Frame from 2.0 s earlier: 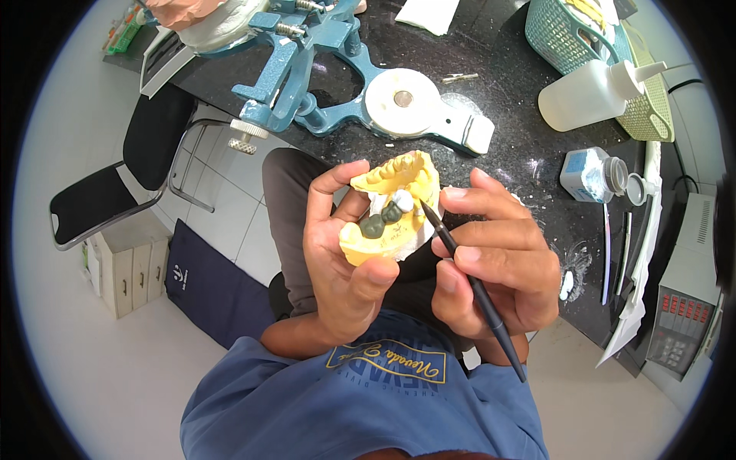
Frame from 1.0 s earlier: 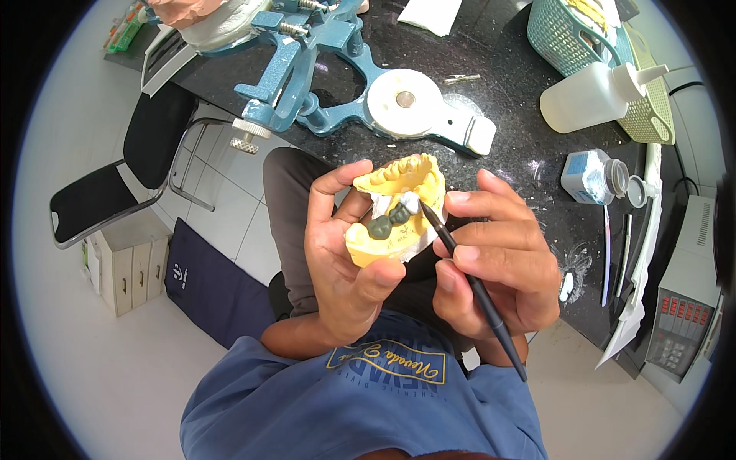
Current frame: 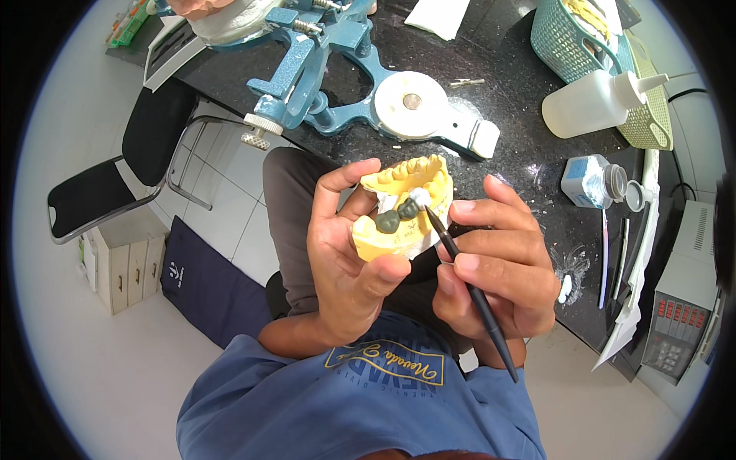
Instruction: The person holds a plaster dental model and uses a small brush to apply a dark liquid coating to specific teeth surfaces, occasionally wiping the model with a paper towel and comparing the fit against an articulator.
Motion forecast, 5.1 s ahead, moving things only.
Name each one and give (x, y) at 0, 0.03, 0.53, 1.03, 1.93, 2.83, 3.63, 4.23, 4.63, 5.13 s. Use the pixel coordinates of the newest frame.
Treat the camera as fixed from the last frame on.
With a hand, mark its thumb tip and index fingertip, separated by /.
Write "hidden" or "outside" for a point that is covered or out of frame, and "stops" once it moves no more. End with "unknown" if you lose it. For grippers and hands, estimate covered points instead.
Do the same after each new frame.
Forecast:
left hand: (402, 263)/(369, 158) (403, 263)/(369, 158) (399, 268)/(370, 156) (399, 269)/(370, 157) (384, 265)/(359, 139) (385, 265)/(363, 142) unknown
right hand: (423, 265)/(461, 256) (423, 264)/(461, 255) (422, 267)/(462, 257) (423, 264)/(461, 255) (434, 277)/(475, 269) (430, 283)/(475, 270) (436, 277)/(471, 268) (437, 276)/(476, 266) (435, 277)/(475, 266) (431, 269)/(477, 267)

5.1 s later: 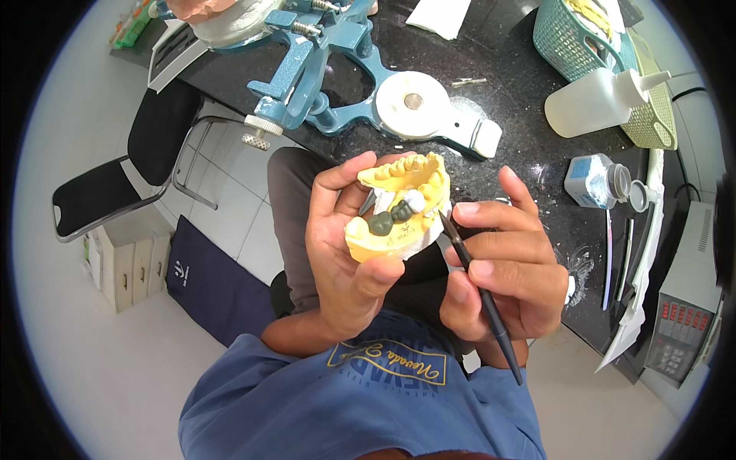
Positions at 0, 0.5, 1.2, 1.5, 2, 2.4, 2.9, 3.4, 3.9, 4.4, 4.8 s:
left hand: (389, 267)/(366, 150) (397, 267)/(366, 155) (379, 260)/(381, 155) (389, 263)/(383, 158) (394, 264)/(382, 155) (404, 266)/(374, 156) unknown
right hand: (430, 269)/(476, 267) (428, 266)/(466, 258) (436, 285)/(488, 281) (428, 274)/(479, 271) (430, 275)/(481, 271) (427, 277)/(474, 273) (426, 274)/(474, 272) (425, 275)/(471, 271) (433, 275)/(480, 275) (436, 275)/(479, 276) (444, 280)/(485, 272)

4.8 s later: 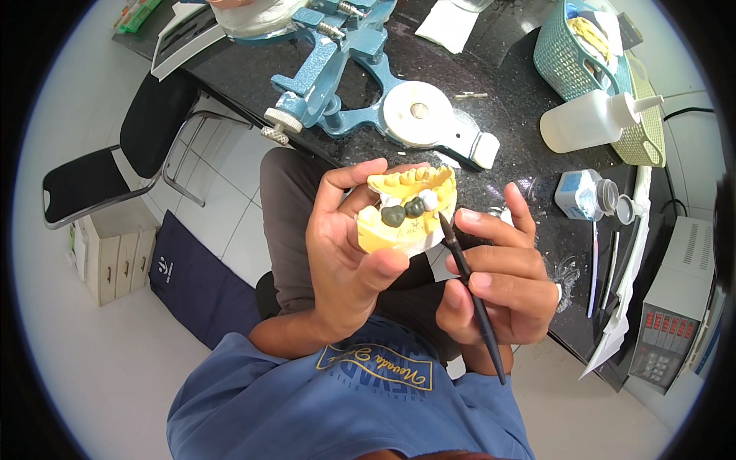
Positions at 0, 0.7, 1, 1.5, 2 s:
left hand: (396, 261)/(376, 159) (408, 267)/(377, 156) (420, 277)/(371, 152) unknown
right hand: (444, 282)/(484, 275) (439, 279)/(473, 274) (432, 281)/(483, 280) (424, 278)/(472, 277) (426, 279)/(474, 277)

